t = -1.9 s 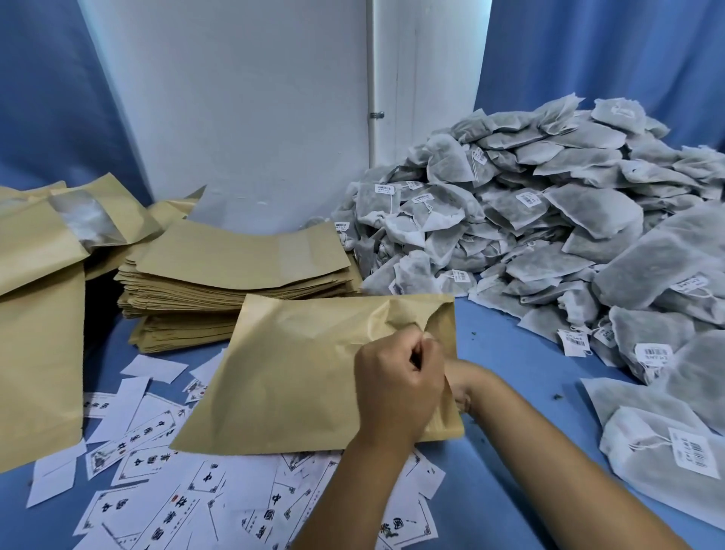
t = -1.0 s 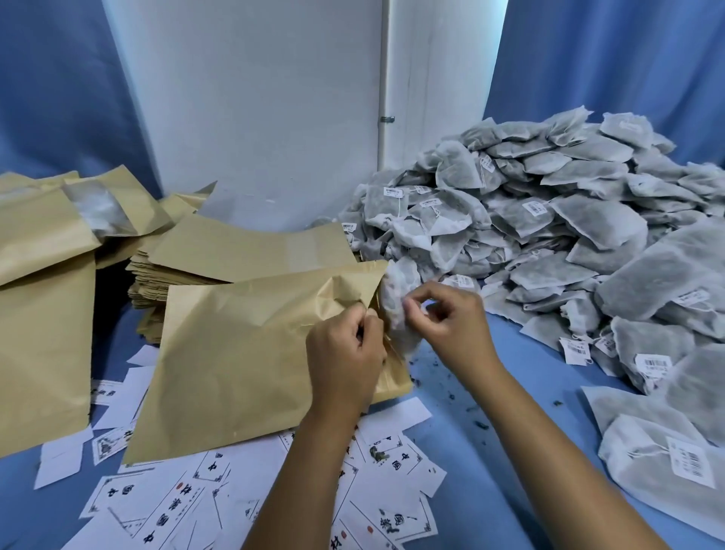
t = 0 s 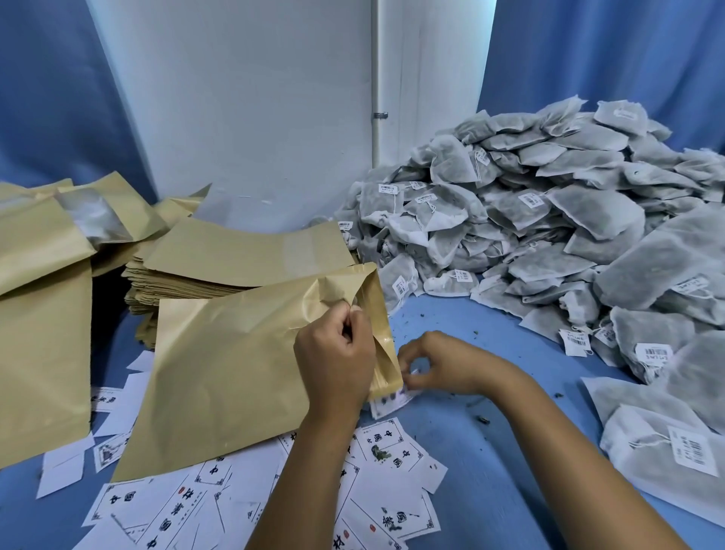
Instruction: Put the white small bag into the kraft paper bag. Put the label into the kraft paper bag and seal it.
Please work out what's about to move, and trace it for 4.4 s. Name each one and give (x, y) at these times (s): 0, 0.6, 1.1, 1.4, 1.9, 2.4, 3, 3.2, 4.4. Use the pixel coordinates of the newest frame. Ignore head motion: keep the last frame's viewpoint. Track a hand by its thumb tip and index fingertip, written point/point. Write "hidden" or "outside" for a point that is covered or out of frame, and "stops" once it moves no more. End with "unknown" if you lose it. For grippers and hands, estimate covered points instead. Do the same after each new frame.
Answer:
kraft paper bag: (255, 369) (290, 370) (302, 368) (294, 379) (276, 417) (368, 281) (367, 289) (354, 282) (345, 286)
white paper label: hidden hidden hidden hidden hidden (414, 405) (414, 405) (445, 428) hidden
left hand: (349, 306)/(347, 346) (397, 327)/(391, 361) (403, 331)/(401, 356) (393, 332)/(394, 351) (445, 389)/(429, 399) (374, 322)/(327, 322) (399, 327)/(398, 321) (372, 304)/(375, 302) (363, 310)/(354, 335)
right hand: (404, 380)/(404, 387) (394, 308)/(399, 331) (428, 352)/(424, 354) (405, 324)/(410, 336) (398, 322)/(401, 338) (454, 304)/(440, 290) (477, 281)/(456, 297) (467, 411)/(469, 407) (377, 306)/(374, 296)

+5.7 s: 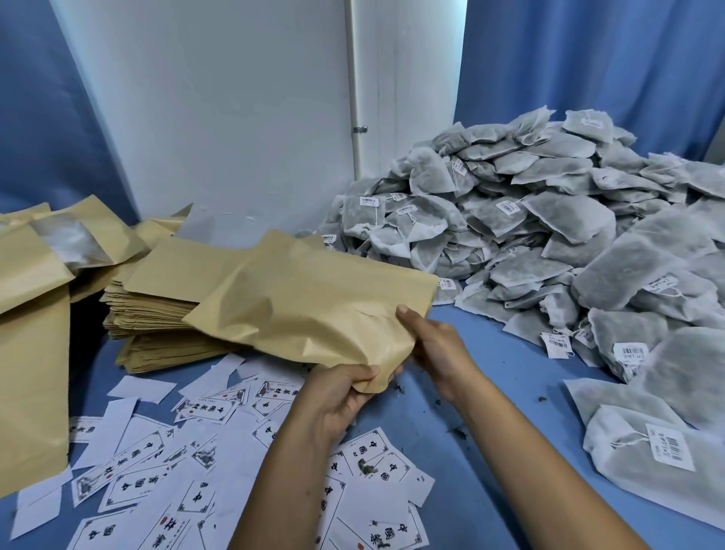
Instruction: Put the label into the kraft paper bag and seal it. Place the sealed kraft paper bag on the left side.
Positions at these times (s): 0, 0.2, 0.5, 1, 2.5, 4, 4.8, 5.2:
kraft paper bag: (317, 306) (342, 306) (345, 304) (347, 303) (345, 307) (349, 303) (278, 280) outside
left hand: (380, 375)/(379, 360) (379, 376)/(378, 364) (373, 374)/(367, 368) (367, 374)/(358, 365) (385, 381)/(375, 379) (379, 370)/(367, 369) (256, 338)/(260, 336) outside
right hand: (396, 310)/(393, 327) (404, 326)/(407, 325) (440, 320)/(442, 324) (440, 320)/(444, 325) (397, 343)/(402, 339) (432, 325)/(441, 327) (400, 302)/(388, 299) (162, 358)/(144, 352)

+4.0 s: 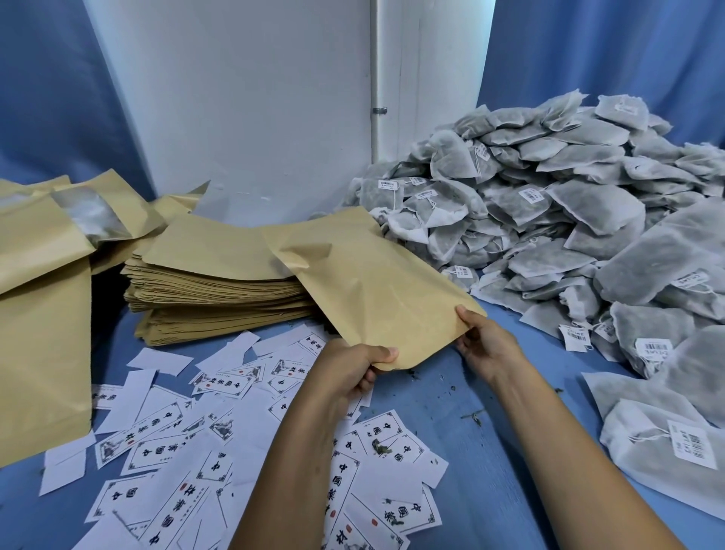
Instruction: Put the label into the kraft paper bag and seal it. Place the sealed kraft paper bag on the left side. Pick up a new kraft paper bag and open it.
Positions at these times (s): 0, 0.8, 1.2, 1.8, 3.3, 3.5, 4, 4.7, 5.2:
kraft paper bag: (368, 286) (303, 257) outside outside outside outside outside hidden hidden
kraft paper bag: (215, 249) (215, 249) (215, 249) (215, 249) (220, 291) (224, 276) (307, 364) (303, 370) (292, 392)
left hand: (396, 353)/(383, 352) (275, 316)/(280, 314) outside outside (145, 307)/(151, 283) (223, 245)/(216, 178) (426, 353)/(401, 337) (439, 349)/(408, 334) (409, 355)/(407, 381)
right hand: (449, 312)/(458, 315) (420, 287)/(408, 283) (184, 331)/(167, 324) (146, 281)/(175, 254) (178, 378)/(164, 369) (249, 304)/(223, 296) (410, 338)/(398, 346) (419, 335)/(403, 343) (413, 350)/(412, 359)

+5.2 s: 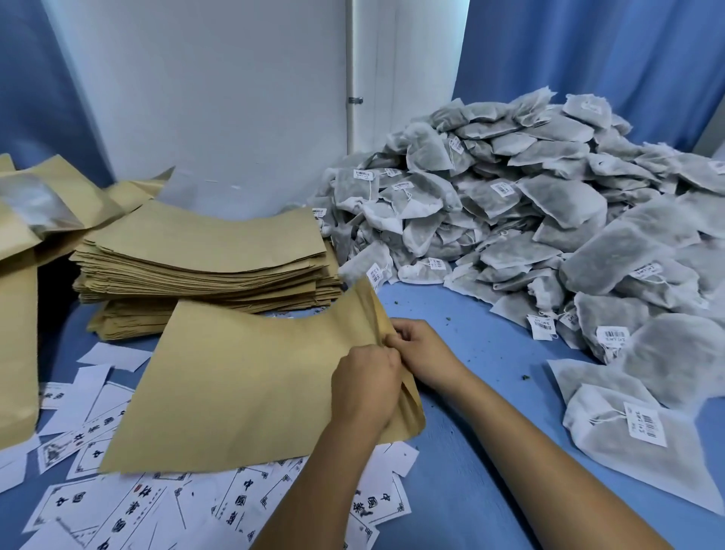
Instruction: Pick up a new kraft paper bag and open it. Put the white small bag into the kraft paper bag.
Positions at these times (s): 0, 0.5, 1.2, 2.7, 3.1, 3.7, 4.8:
kraft paper bag: (261, 386) (247, 407) (259, 379) hidden (275, 365) (345, 366) (318, 356)
small white sachet: (611, 323) (611, 323) (611, 323) (611, 323) (611, 323) (611, 323) (546, 286)
left hand: (381, 345)/(379, 372) (365, 334)/(367, 366) (367, 346)/(365, 361) unknown
right hand: (386, 341)/(385, 349) (377, 340)/(368, 350) (374, 358)/(369, 351) unknown

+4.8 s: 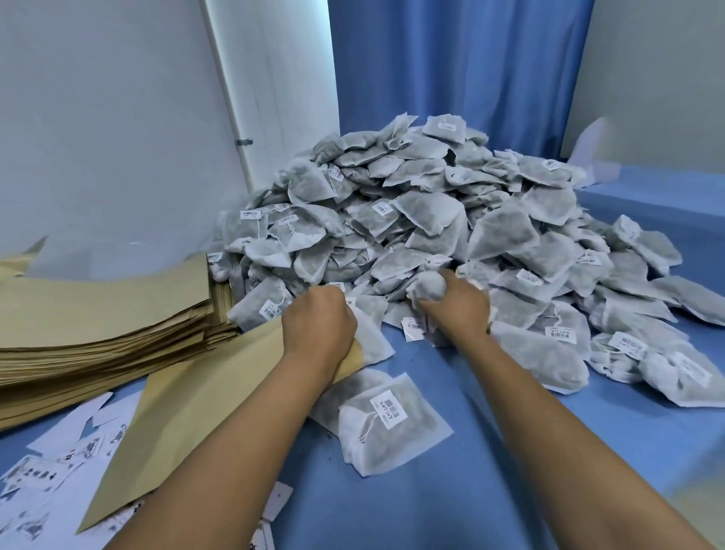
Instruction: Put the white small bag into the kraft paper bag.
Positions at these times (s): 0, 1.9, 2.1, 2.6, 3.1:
kraft paper bag: (210, 408) (126, 457) (112, 464) (137, 459) (120, 465)
small white sachet: (431, 290) (311, 383) (273, 386) (291, 387) hidden
left hand: (333, 299)/(330, 309) (231, 373)/(229, 337) (220, 370)/(215, 338) (250, 373)/(257, 332) (237, 375)/(237, 331)
right hand: (418, 299)/(443, 276) (283, 349)/(270, 364) (244, 326)/(212, 355) (262, 371)/(250, 375) (235, 395)/(219, 405)

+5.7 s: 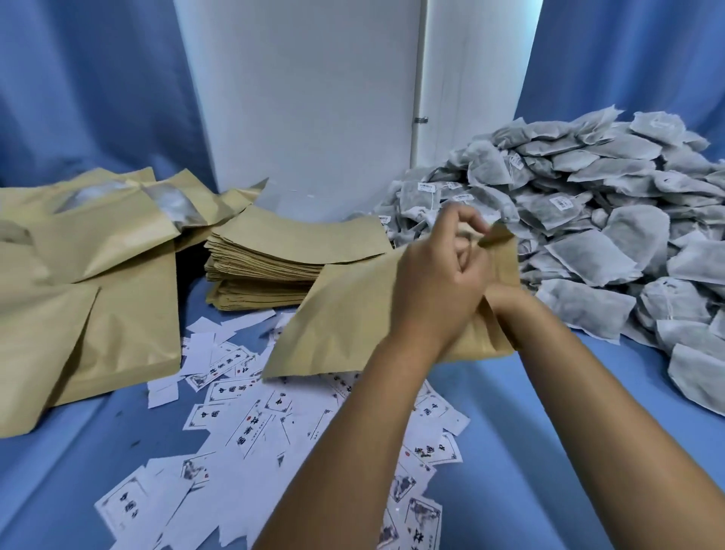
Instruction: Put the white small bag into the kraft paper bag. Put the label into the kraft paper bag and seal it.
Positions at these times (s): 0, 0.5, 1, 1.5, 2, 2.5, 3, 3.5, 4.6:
kraft paper bag: (379, 312) (294, 306) (281, 330) (274, 333) (281, 343) (281, 346) (297, 353) (371, 243) (367, 280)
left hand: (465, 248)/(478, 226) (350, 205)/(352, 182) (347, 260)/(361, 263) (347, 283)/(358, 276) (371, 303)/(377, 274) (363, 311)/(382, 280) (405, 355)/(411, 364) (388, 297)/(363, 257) (352, 323)/(342, 322)

